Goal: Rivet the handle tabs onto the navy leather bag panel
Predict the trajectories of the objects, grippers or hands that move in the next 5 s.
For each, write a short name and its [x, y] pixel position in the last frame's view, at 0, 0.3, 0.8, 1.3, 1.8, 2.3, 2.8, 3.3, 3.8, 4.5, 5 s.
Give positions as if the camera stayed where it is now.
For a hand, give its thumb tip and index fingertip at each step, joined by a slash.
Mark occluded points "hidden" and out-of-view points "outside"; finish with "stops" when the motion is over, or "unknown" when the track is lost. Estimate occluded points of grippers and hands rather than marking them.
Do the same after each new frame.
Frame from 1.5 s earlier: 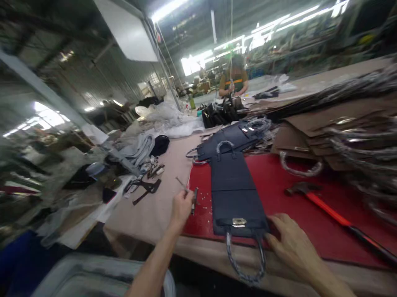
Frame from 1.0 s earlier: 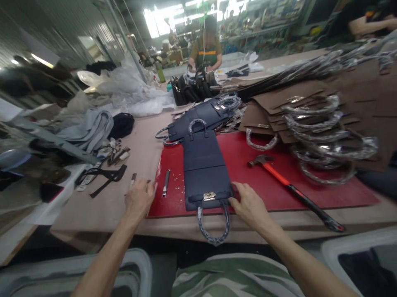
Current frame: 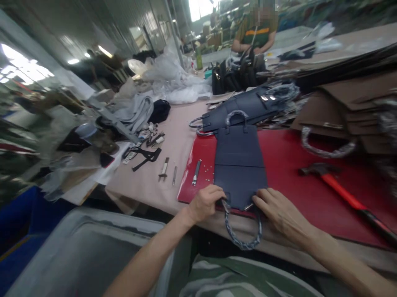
navy leather bag panel with handles: [239, 166] [240, 167] [243, 166] [244, 165] [243, 166] [245, 166] [245, 165] [246, 165] [247, 166] [243, 166] [243, 166]
claw hammer with red and black handle: [352, 202] [352, 202] [352, 202] [352, 202] [352, 202] [352, 202] [352, 202] [352, 202] [352, 202] [361, 229] [352, 216]
flat dark metal punch: [197, 172] [197, 172] [197, 172] [197, 170] [198, 172] [223, 178] [233, 190] [235, 193] [239, 194] [244, 195] [243, 195]
left hand: [216, 197]/[226, 199] [216, 201]/[227, 207] [223, 204]/[230, 196] [195, 180]/[196, 178] [198, 178]/[194, 182] [231, 182]/[225, 175] [239, 197]/[240, 192] [241, 198]/[243, 194] [243, 198]/[247, 195] stops
right hand: [262, 206]/[253, 205] [269, 213]/[255, 211] [276, 208]/[264, 195] [274, 207]/[264, 195] [275, 208]/[263, 196] [275, 208]/[264, 196] [274, 208]/[264, 197] [274, 208]/[264, 197] [280, 208]/[270, 194] [339, 212]/[342, 215] [337, 211]/[343, 226]

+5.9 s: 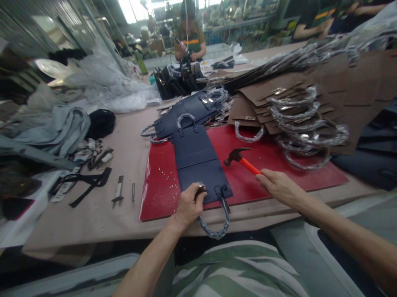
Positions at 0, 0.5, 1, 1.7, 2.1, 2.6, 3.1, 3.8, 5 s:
claw hammer with red and black handle: [264, 177] [264, 179] [264, 179] [264, 179] [264, 179] [265, 180] [268, 189] [262, 193] [260, 175]
flat dark metal punch: [201, 189] [196, 187] [190, 184] [195, 186] [200, 188] [205, 188] [206, 189] [206, 191] [184, 174]
left hand: [203, 192]/[205, 190] [200, 191]/[201, 188] [196, 188]/[196, 185] [201, 190]/[202, 187] [204, 192]/[206, 188] [207, 192]/[210, 190] [207, 192]/[210, 191] [208, 193]/[209, 192] [191, 177]/[191, 177]
right hand: [258, 175]/[262, 183] [227, 189]/[227, 186] [222, 192]/[223, 184] [223, 193]/[222, 185] [222, 193]/[220, 187] [255, 180]/[258, 176] [256, 178]/[258, 186] [258, 191]/[269, 201] [218, 201]/[212, 185]

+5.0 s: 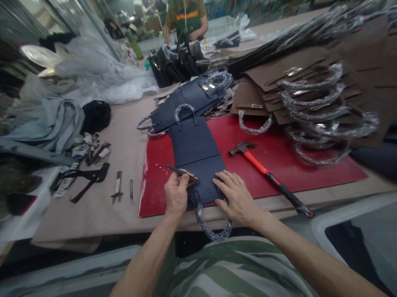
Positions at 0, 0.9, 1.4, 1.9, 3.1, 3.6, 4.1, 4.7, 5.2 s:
claw hammer with red and black handle: [266, 173] [266, 173] [266, 173] [266, 173] [266, 173] [269, 175] [282, 164] [276, 182] [271, 174]
flat dark metal punch: [181, 172] [136, 175] [138, 181] stops
thin round steel punch: [131, 191] [129, 185] [128, 182] [145, 176] [202, 180] [208, 183] stops
left hand: [189, 175]/[189, 174] [135, 180]/[137, 182] [129, 184]/[124, 187] [147, 171]/[145, 171] [205, 181]/[207, 181] [209, 184]/[212, 184] stops
right hand: [219, 199]/[213, 182] [221, 190]/[217, 176] [220, 190]/[217, 176] [221, 194]/[217, 177] [221, 195]/[217, 178] [264, 175]/[264, 173] [265, 173]/[270, 184] [261, 182]/[273, 194] [265, 174]/[272, 183]

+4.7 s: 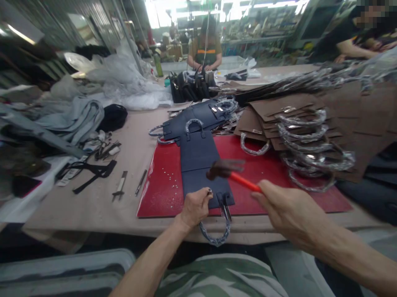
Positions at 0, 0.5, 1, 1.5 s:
thin round steel punch: [210, 192] [209, 193] [209, 195] [160, 170]
left hand: [209, 194]/[212, 196] [210, 194]/[212, 195] [209, 195]/[212, 195] [164, 172]/[163, 171]
right hand: [255, 190]/[264, 202] [259, 190]/[265, 199] [219, 207]/[218, 188] [219, 206]/[218, 189]

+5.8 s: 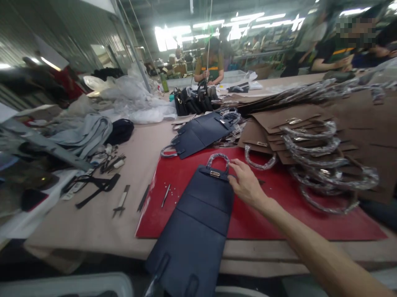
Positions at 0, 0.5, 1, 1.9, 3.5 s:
navy leather bag panel with handles: [195, 223] [185, 251] [174, 194] [202, 185] [201, 185]
flat dark metal punch: [145, 197] [145, 197] [145, 197] [145, 197] [136, 198]
right hand: [232, 180]/[228, 170] [218, 176]/[215, 177] [253, 226]/[255, 227] [232, 240]/[233, 249] [214, 226]/[212, 213]

